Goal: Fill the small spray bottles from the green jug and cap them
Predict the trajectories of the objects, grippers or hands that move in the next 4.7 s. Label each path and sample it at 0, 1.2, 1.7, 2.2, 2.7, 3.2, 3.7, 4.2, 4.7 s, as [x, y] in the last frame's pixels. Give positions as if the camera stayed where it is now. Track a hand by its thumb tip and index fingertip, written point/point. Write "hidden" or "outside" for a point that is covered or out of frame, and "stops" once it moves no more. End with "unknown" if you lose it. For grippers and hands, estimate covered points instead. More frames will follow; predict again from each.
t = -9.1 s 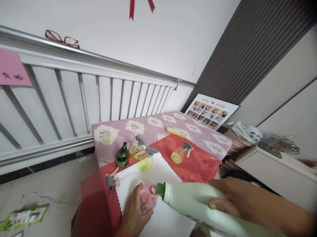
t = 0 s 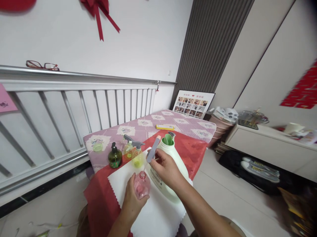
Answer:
grey and peach trigger spray head: [153, 151] [144, 169] stops
right hand: [147, 158]/[147, 158] [140, 175]/[138, 174] [142, 176]/[138, 175] [141, 175]/[138, 173] [142, 176]/[138, 172] [144, 180]/[140, 174] [145, 178]/[142, 175] [144, 179]/[141, 177] [142, 178]/[142, 177]

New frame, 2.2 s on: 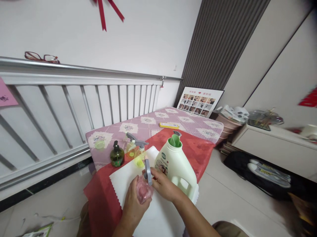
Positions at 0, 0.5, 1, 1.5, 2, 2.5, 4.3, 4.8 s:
right hand: [145, 178]/[141, 175] [145, 179]/[141, 174] [147, 183]/[143, 176] [149, 181]/[145, 177] [147, 182]/[144, 179] [146, 182]/[146, 179] [147, 183]/[145, 179] [147, 183]/[149, 180]

